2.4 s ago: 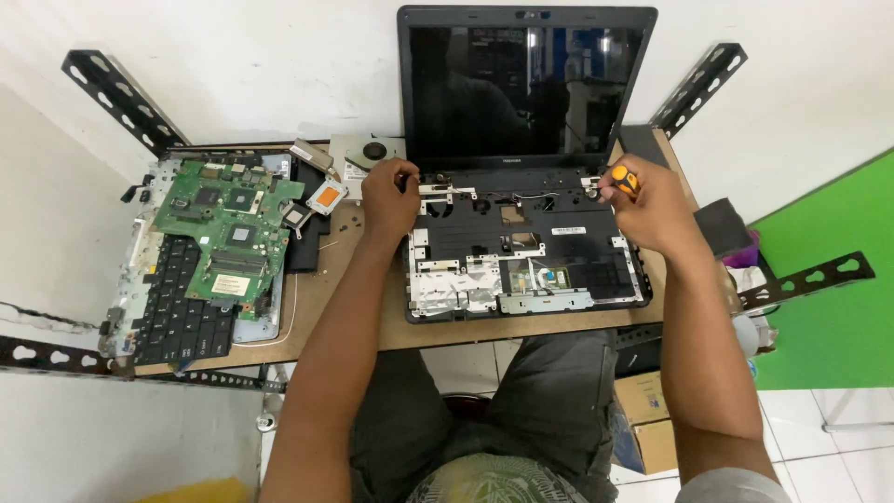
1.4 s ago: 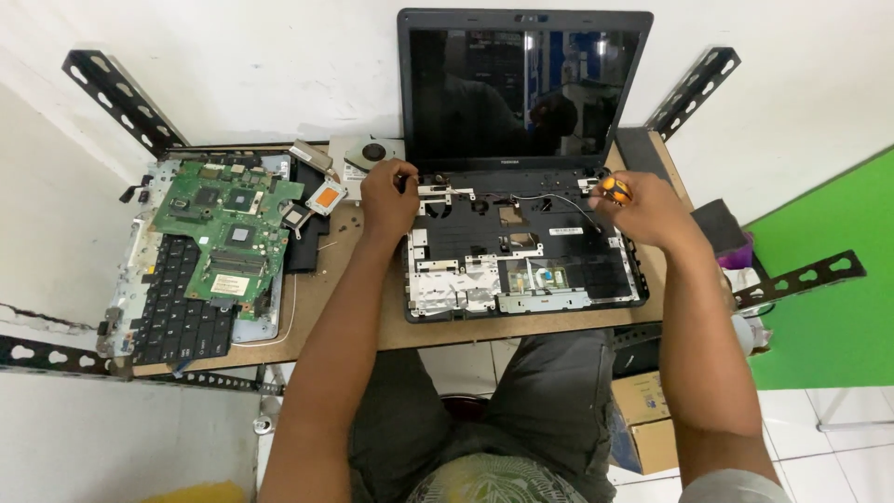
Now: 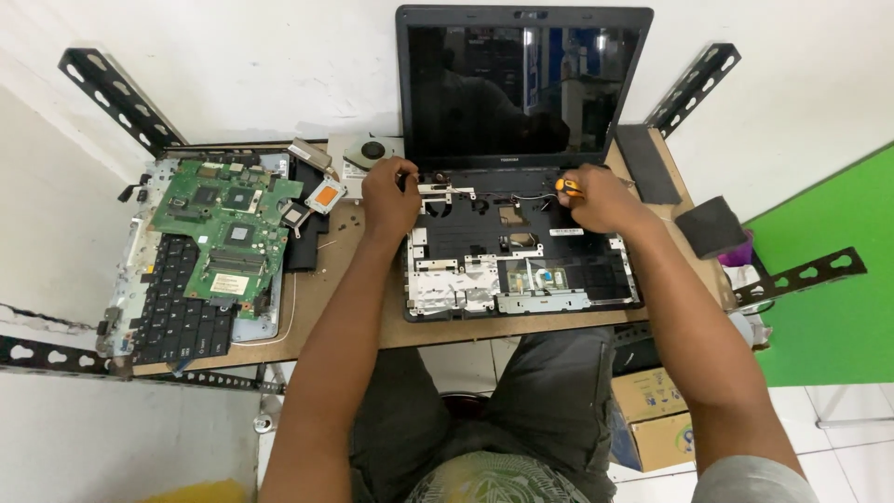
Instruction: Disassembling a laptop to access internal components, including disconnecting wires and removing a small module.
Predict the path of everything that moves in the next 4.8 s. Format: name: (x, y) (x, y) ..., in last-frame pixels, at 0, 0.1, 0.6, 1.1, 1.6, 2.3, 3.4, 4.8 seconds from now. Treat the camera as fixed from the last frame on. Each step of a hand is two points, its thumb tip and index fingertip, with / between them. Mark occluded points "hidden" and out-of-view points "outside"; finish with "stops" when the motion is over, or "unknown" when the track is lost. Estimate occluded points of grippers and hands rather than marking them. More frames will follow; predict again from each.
orange-handled screwdriver: (570, 187) (570, 188) (577, 182) (571, 181) (571, 166) (568, 147) (569, 151) (677, 174)
small speaker module with thin wire: (503, 194) (501, 194) (504, 194) (501, 193) (501, 194) (497, 193) (494, 171) (575, 213)
left hand: (409, 174)/(416, 173) (410, 173)/(415, 172) (408, 174)/(414, 173) (408, 175)/(414, 173) (408, 176)/(414, 172) (408, 175)/(413, 172) (435, 178)/(433, 172) (572, 211)/(578, 210)
right hand: (559, 204)/(565, 201) (561, 206)/(568, 204) (566, 196)/(567, 197) (566, 190)/(571, 196) (572, 180)/(569, 177) (558, 156)/(561, 155) (557, 159)/(563, 157) (667, 182)/(662, 176)

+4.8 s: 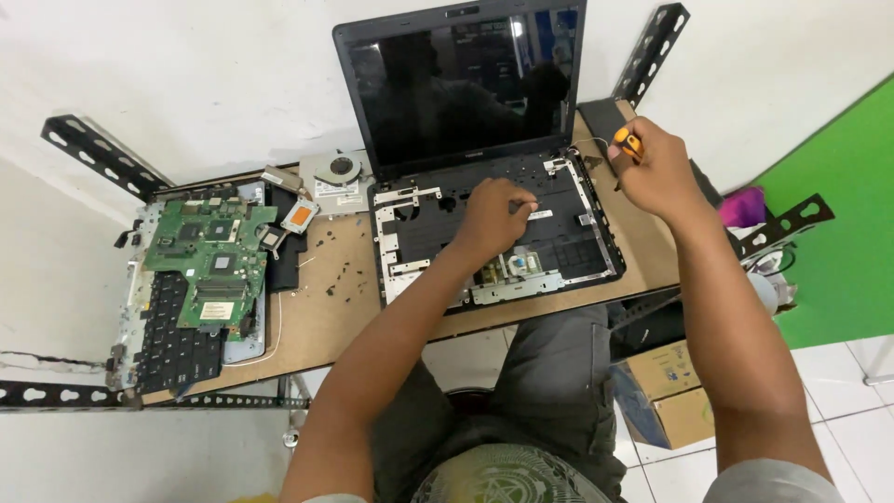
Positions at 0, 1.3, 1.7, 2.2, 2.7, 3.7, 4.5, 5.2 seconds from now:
orange-handled screwdriver: (630, 145) (613, 167) (558, 150) (446, 142) (399, 133) (574, 109) (569, 143) (569, 143)
small speaker module with thin wire: (536, 200) (534, 190) (472, 158) (429, 170) (427, 176) (427, 179) stops
dark gray square pad: (704, 184) (704, 184) (704, 184) (704, 184) (704, 184) (704, 184) (704, 184) (678, 180)
left hand: (532, 199)/(539, 197) (526, 188)/(533, 185) (466, 191)/(461, 167) (435, 188)/(427, 170) (425, 180)/(421, 165) (423, 183)/(416, 172) (419, 183)/(413, 178) (420, 185)/(413, 181)
right hand: (621, 155)/(616, 150) (598, 173)/(581, 157) (550, 169)/(546, 131) (460, 158)/(447, 146) (423, 147)/(408, 136) (571, 122)/(582, 93) (630, 113)/(648, 102) (654, 186)/(670, 177)

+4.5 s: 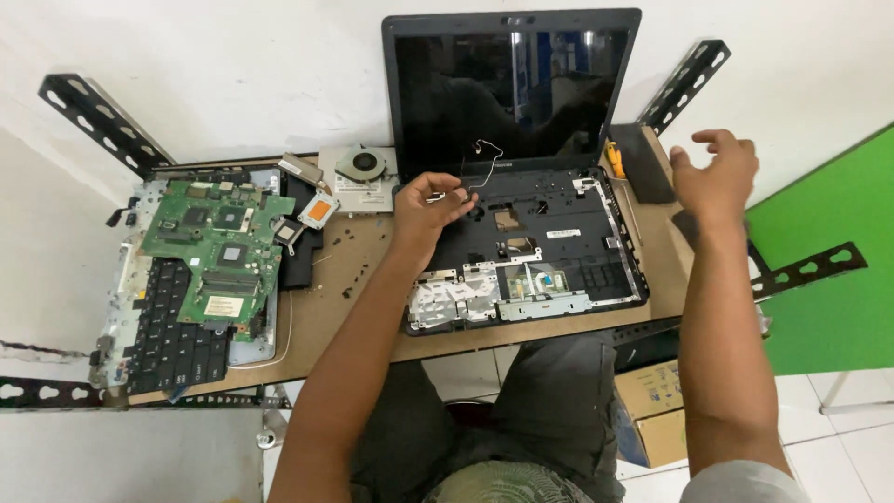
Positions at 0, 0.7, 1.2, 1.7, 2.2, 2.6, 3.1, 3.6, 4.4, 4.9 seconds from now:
dark gray square pad: (686, 226) (705, 218) (654, 151) (552, 161) (509, 173) (496, 187) (498, 188) (501, 188) (502, 192) (498, 197)
right hand: (677, 147)/(695, 139) (689, 221)/(703, 214) (647, 174)/(649, 136) (542, 164)/(535, 146) (504, 171)/(511, 156) (484, 185)/(483, 175) (481, 184)/(478, 177) (486, 183)/(479, 177) (484, 186)/(478, 181) (479, 193)/(475, 188)

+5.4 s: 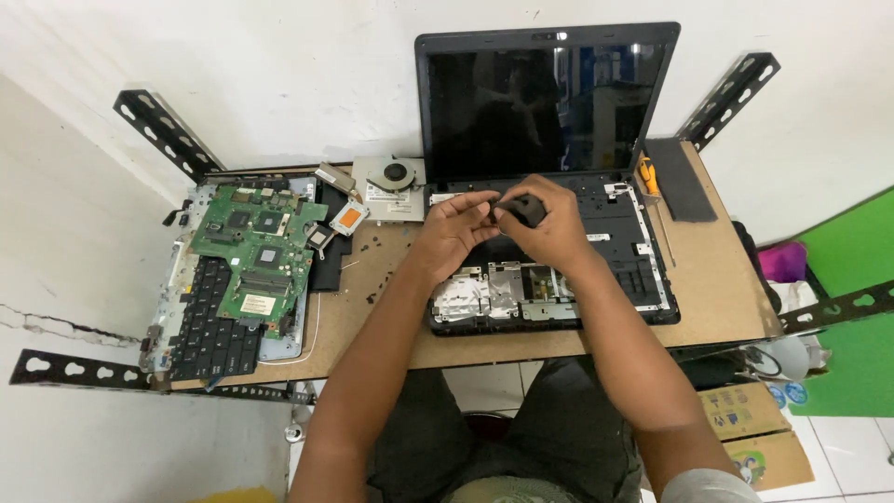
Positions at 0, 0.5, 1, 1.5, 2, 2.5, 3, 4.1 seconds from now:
right hand: (504, 205)/(500, 202) (501, 208)/(499, 204) (520, 196)/(504, 186) (525, 198)/(515, 182) (504, 206)/(502, 191) stops

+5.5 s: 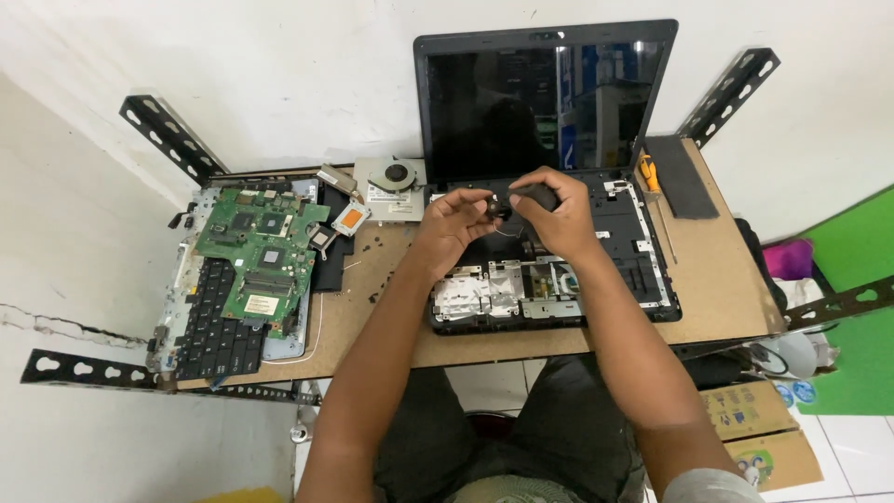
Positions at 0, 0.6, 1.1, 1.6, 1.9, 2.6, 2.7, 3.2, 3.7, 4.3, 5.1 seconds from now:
dark gray square pad: (535, 198) (524, 208) (536, 201) (526, 209) (525, 205) (531, 203) (532, 201) (527, 208) (522, 208) (519, 210) (529, 202)
right hand: (515, 194)/(509, 187) (504, 216)/(503, 204) (518, 201)/(516, 195) (508, 212)/(502, 207) (511, 209)/(500, 202) (515, 206)/(507, 197) (513, 203)/(509, 195) (508, 210)/(502, 203) (509, 207)/(497, 200) (504, 212)/(496, 203) (511, 199)/(506, 195)

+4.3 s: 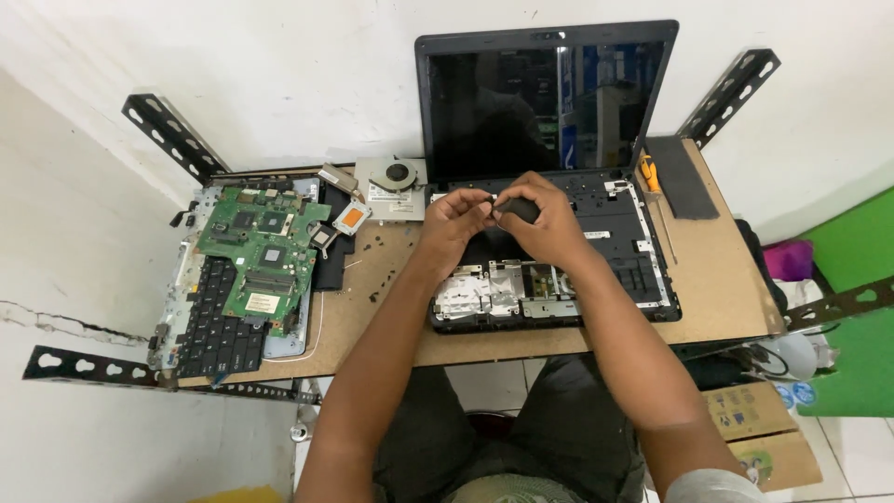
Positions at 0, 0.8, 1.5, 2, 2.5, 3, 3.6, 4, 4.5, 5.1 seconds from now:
dark gray square pad: (520, 210) (529, 202) (528, 203) (535, 211) (541, 208) (537, 201) (538, 205) (537, 203) (534, 197) (529, 200)
right hand: (505, 212)/(496, 203) (511, 199)/(507, 195) (515, 198)/(504, 191) (533, 203)/(525, 201) (531, 197)/(537, 195) (530, 198)/(527, 181) (539, 191)/(528, 181) (541, 200)/(531, 178) (533, 196)/(533, 180) (520, 197)/(522, 184)

